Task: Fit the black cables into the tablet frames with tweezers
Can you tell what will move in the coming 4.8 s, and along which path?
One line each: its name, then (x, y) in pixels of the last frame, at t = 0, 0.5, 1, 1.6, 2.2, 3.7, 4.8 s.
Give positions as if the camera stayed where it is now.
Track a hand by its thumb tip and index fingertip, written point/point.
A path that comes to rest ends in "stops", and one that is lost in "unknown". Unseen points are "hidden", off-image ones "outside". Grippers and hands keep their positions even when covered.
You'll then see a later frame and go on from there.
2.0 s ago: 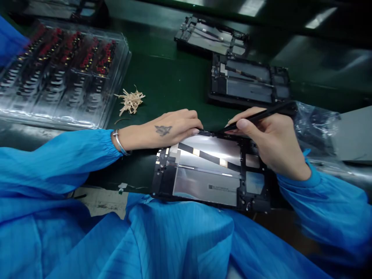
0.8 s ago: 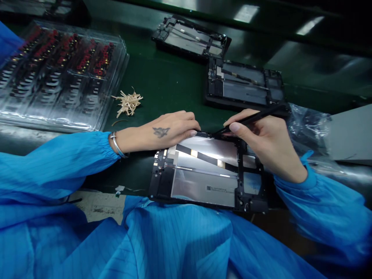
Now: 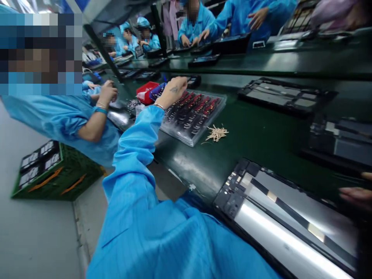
black tweezers: hidden hidden hidden (356, 189) outside outside outside
thin black flex cable: hidden hidden hidden (288, 158) (328, 160) (346, 159) (348, 179)
left hand: (188, 88)/(190, 91) (192, 103)/(192, 102) (235, 102)/(238, 103) (289, 214)/(288, 219) (320, 175)/(297, 164) (358, 181)/(311, 181) (301, 152)/(288, 158)

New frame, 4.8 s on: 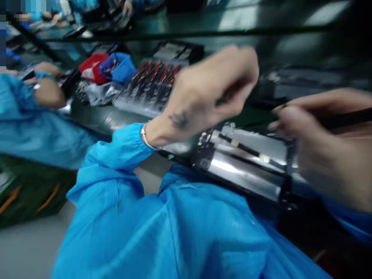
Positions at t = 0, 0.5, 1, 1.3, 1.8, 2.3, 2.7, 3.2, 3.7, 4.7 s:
black tweezers: (337, 121) (343, 119) (349, 116) (354, 115) (315, 119) (323, 146) (316, 144) (312, 144) (317, 142) (316, 148)
black tablet frame: (247, 164) (247, 164) (247, 164) (247, 164) (247, 164) (247, 164) (261, 151) (257, 156) (256, 158) (256, 154)
thin black flex cable: (280, 108) (281, 106) (281, 104) (281, 103) (265, 90) (272, 138) (269, 139) (269, 140) (270, 140) (272, 141)
left hand: (244, 87)/(238, 100) (168, 160)/(170, 160) (208, 148)/(205, 139) (272, 110)/(245, 121) (286, 91)/(264, 107) (244, 116)/(242, 117) (247, 134)/(247, 133) (246, 141)/(243, 139) (241, 139)/(246, 141) (241, 142)/(256, 139)

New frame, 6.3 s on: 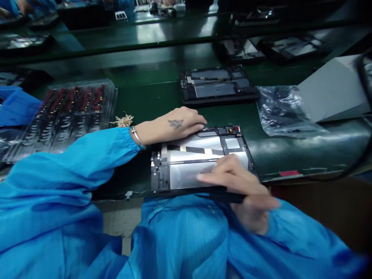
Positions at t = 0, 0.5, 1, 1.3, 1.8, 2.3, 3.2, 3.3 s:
black tweezers: hidden (214, 170) (274, 155) (340, 138) (277, 135) (269, 134) (297, 137) (303, 138)
black tablet frame: (201, 159) (199, 154) (244, 118) (308, 66) (225, 123) (224, 128) (274, 31) (227, 83)
left hand: (204, 128)/(206, 128) (202, 122)/(198, 123) (211, 94)/(198, 105) (213, 112)/(191, 117) (193, 98)/(175, 124) (187, 105)/(177, 125) (196, 104)/(188, 99) (201, 104)/(191, 97)

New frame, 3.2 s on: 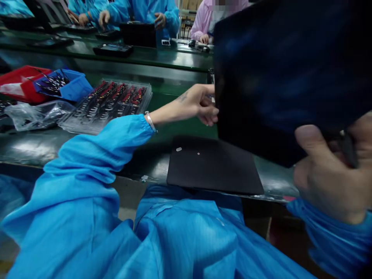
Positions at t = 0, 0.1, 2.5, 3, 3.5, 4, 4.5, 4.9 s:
black tweezers: (305, 158) (313, 159) hidden outside (296, 167) (281, 166) stops
black tablet frame: (291, 81) (253, 106) hidden hidden hidden hidden hidden hidden
black tablet frame: (263, 84) (263, 84) hidden hidden hidden (216, 167) stops

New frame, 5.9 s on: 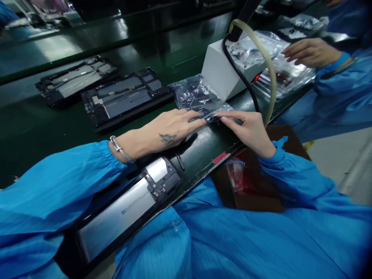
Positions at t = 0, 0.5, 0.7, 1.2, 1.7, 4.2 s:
black tweezers: (180, 161) (172, 144) (180, 140) (246, 127) (248, 119) hidden
black tablet frame: (125, 208) (125, 208) (125, 208) (125, 208) (125, 208) (125, 190)
left hand: (185, 127)/(203, 123) (133, 131)/(152, 124) (130, 123)/(147, 118) (203, 122)/(206, 114) (200, 120)/(204, 116) (96, 172)/(106, 163)
right hand: (221, 119)/(214, 116) (181, 149)/(172, 151) (186, 147)/(181, 152) (230, 130)/(228, 128) (225, 121)/(224, 120) unknown

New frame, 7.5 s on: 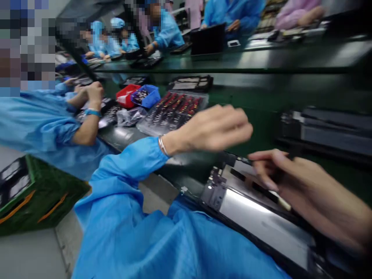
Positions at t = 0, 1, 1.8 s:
black tweezers: (282, 167) (293, 173) (297, 167)
thin black flex cable: hidden (279, 154) (269, 155)
left hand: (239, 129)/(242, 127) (270, 163)/(256, 162) (249, 136)/(252, 133)
right hand: (272, 151)/(257, 167) (272, 168)/(276, 185) (264, 160)/(254, 167)

